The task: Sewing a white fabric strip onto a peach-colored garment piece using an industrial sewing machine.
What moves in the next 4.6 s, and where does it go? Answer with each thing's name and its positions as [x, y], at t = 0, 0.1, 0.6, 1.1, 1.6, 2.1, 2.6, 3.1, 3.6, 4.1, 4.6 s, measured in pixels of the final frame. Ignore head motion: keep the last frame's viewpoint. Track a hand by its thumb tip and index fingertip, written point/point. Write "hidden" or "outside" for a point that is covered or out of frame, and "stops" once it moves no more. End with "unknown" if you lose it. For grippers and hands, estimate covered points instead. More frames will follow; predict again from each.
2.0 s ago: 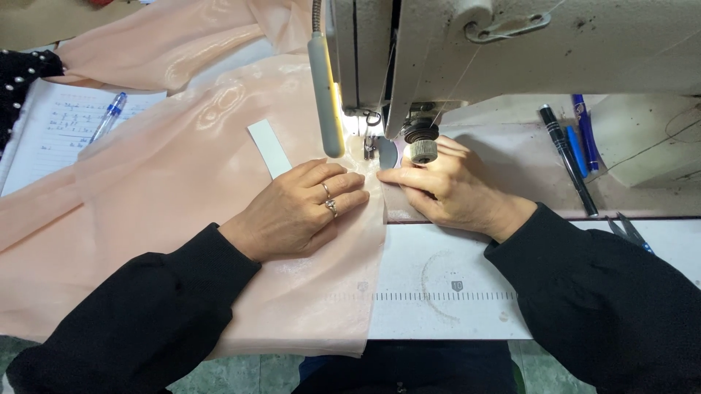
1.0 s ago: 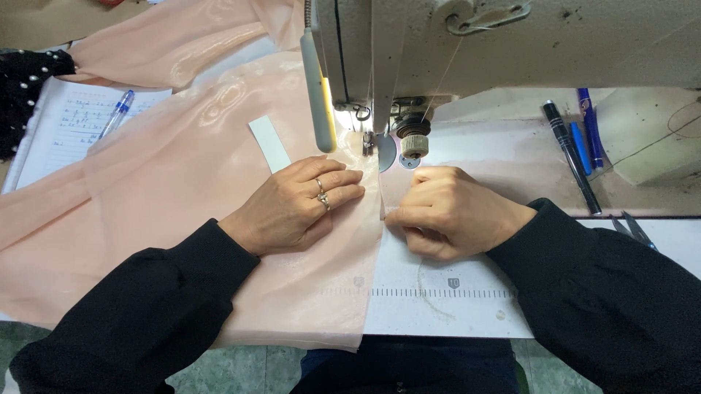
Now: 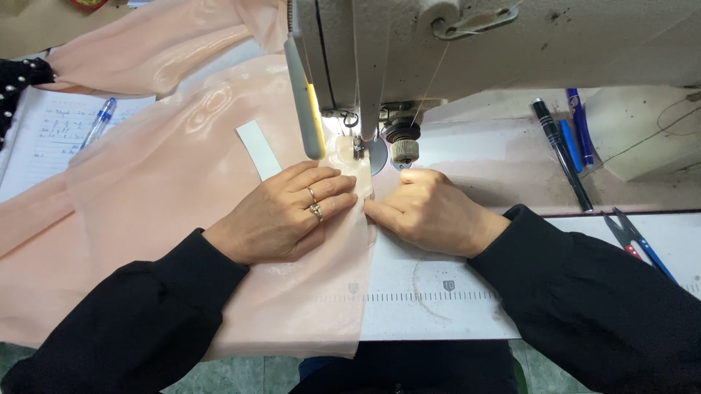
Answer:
white rectangular strip: [263, 163] [263, 163] [263, 163] [263, 163] [263, 163] [263, 163] [263, 163] [256, 148] [336, 175] [349, 193] [350, 192]
left hand: [326, 217]/[354, 198] [322, 216]/[352, 198] [313, 206]/[346, 188] [316, 210]/[346, 191] [320, 210]/[348, 193] [317, 211]/[345, 196] [317, 216]/[348, 198] [273, 198]/[271, 145] [334, 205]/[346, 186] [340, 214]/[353, 194] [343, 211]/[348, 198]
right hand: [378, 203]/[354, 200] [378, 204]/[352, 201] [371, 204]/[348, 200] [372, 202]/[345, 197] [372, 203]/[347, 195] [375, 186]/[363, 188] [375, 189]/[364, 189] [378, 192]/[372, 196] [378, 192]/[371, 197] [375, 188]/[366, 192] [376, 190]/[367, 191]

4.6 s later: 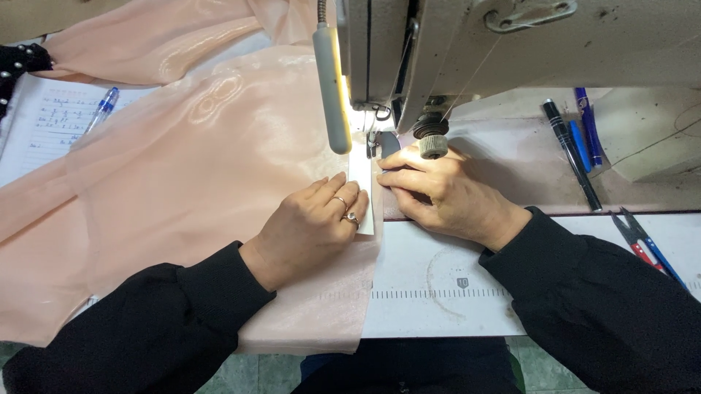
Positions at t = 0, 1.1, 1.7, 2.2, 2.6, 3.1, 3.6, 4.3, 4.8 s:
white rectangular strip: [361, 188] [362, 186] [363, 177] [363, 169] [363, 168] [363, 167] [363, 166] [322, 177] [215, 160]
sheer peach garment piece: [218, 178] [215, 177] [217, 169] [215, 163] [213, 164] [212, 163] [212, 164] [211, 193] [211, 193]
left hand: [357, 207]/[361, 194] [358, 190]/[366, 184] [357, 179]/[365, 174] [354, 171]/[363, 169] [355, 173]/[362, 170] [356, 173]/[362, 170] [356, 172]/[363, 169] [308, 191]/[326, 176] [307, 267]/[316, 247]
right hand: [391, 187]/[381, 188] [390, 180]/[378, 183] [388, 170]/[376, 170] [390, 163]/[376, 162] [390, 165]/[377, 162] [390, 166]/[377, 162] [392, 166]/[379, 162] [411, 200]/[401, 205] [409, 219]/[383, 220]

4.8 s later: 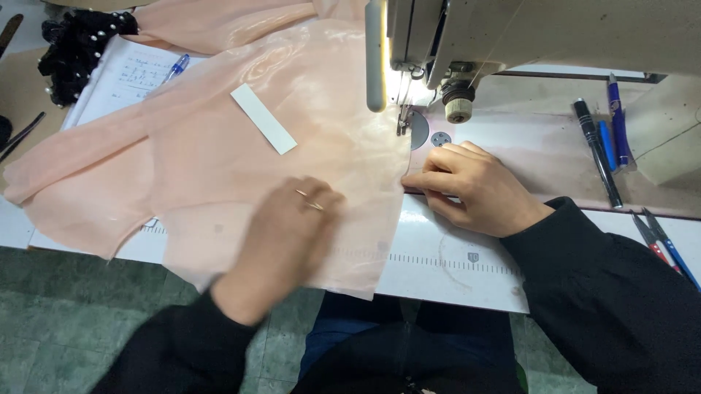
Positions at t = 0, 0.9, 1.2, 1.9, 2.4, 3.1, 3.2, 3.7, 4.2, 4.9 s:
left hand: [331, 217]/[341, 201] [370, 226]/[366, 232] [368, 229]/[364, 233] [366, 224]/[364, 228] [377, 223]/[374, 228] [374, 219]/[375, 225] [373, 218]/[374, 222] [385, 215]/[382, 212] [381, 217]/[379, 220] [387, 218]/[381, 211]
right hand: [428, 188]/[404, 184] [426, 180]/[411, 181] [421, 198]/[414, 201] [419, 212]/[408, 214] [421, 211]/[412, 212] [420, 211]/[411, 213] [421, 218]/[418, 222] [416, 211]/[404, 211] [421, 189]/[416, 188] [407, 191]/[407, 194]

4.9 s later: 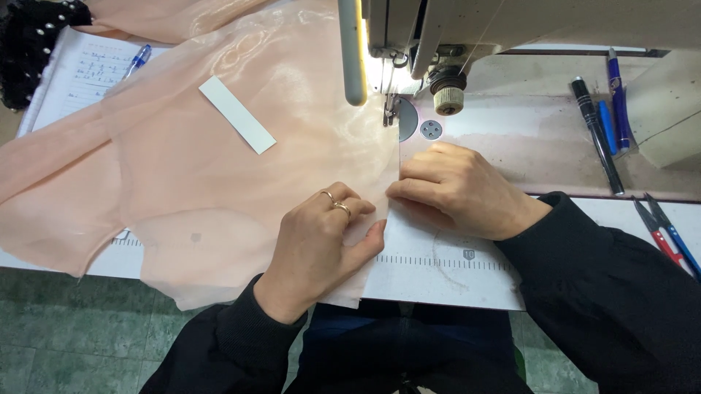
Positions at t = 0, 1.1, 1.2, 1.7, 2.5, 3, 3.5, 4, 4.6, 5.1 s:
sheer peach garment piece: [229, 146] [228, 144] [229, 144] [228, 142] [234, 143] [234, 144] [236, 137] [236, 132] stops
left hand: [376, 221]/[370, 213] [344, 185]/[342, 189] [344, 184]/[343, 188] [346, 187]/[342, 191] [378, 234]/[353, 211] [355, 166]/[385, 148] [378, 169]/[396, 156] [376, 157]/[391, 151] [371, 159]/[383, 157] [373, 157]/[385, 156]
right hand: [396, 191]/[397, 194] [387, 170]/[374, 170] [392, 166]/[381, 179] [388, 167]/[384, 182] [417, 173]/[422, 197] [394, 175]/[422, 200] [404, 173]/[416, 199] [411, 171]/[410, 196] [407, 169]/[411, 195] [404, 169]/[413, 196]

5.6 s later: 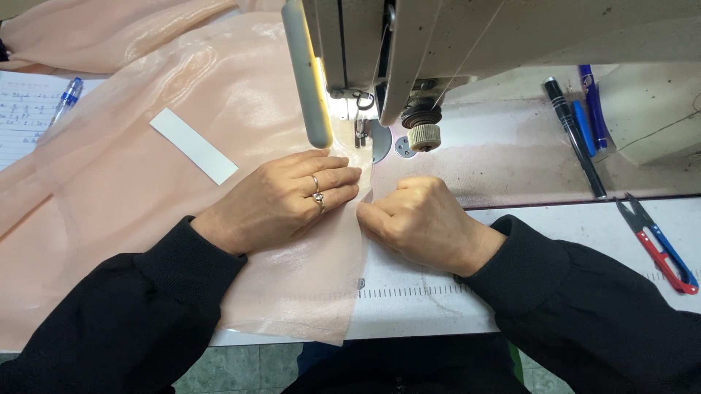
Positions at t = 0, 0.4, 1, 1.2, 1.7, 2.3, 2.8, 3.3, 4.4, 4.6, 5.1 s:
white rectangular strip: [193, 146] [193, 146] [193, 146] [193, 146] [193, 146] [179, 102] [348, 174] [350, 185] [349, 181] [350, 177] [348, 168]
sheer peach garment piece: [185, 176] [185, 176] [185, 176] [185, 176] [185, 176] [185, 176] [185, 176] [185, 176] [183, 166] [183, 163] [181, 156]
left hand: [343, 194]/[356, 189] [344, 194]/[356, 190] [344, 196]/[353, 192] [343, 196]/[350, 194] [278, 163]/[280, 163] [186, 123]/[201, 114] [342, 195]/[349, 185] [347, 226]/[351, 198] [349, 174]/[349, 183] [347, 169]/[345, 181] [346, 161]/[342, 176]
right hand: [383, 196]/[390, 227] [370, 205]/[387, 221] [394, 185]/[367, 176] [395, 181]/[368, 177] [393, 187]/[365, 179] [394, 186]/[368, 177] [391, 184]/[367, 175] [393, 185]/[367, 173] [398, 175]/[374, 176] [400, 171]/[372, 170] [397, 158]/[371, 156]

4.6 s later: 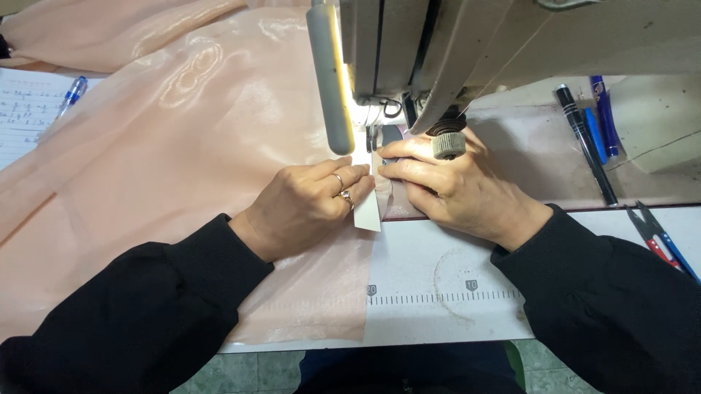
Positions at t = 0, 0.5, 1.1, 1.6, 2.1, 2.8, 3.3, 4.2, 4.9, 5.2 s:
white rectangular strip: [365, 183] [362, 174] [359, 175] [358, 172] [357, 170] [357, 169] [294, 181] [137, 172] stops
sheer peach garment piece: [195, 166] [193, 160] [191, 160] [188, 159] [186, 162] [186, 166] [184, 188] [182, 199] [178, 201] [175, 205]
left hand: [362, 174]/[360, 186] [361, 166]/[356, 181] [358, 170]/[352, 183] [367, 171]/[354, 179] [356, 170]/[352, 180] [356, 171]/[354, 177] [284, 187]/[301, 179] [353, 276]/[344, 286] [352, 290]/[345, 300] [356, 296]/[346, 302]
right hand: [415, 177]/[386, 175] [412, 163]/[385, 161] [410, 161]/[382, 159] [407, 159]/[379, 157] [402, 162]/[382, 162] [399, 163]/[383, 163] [411, 208]/[403, 211] [420, 188]/[401, 187] [390, 215]/[377, 218] [371, 217]/[387, 223]

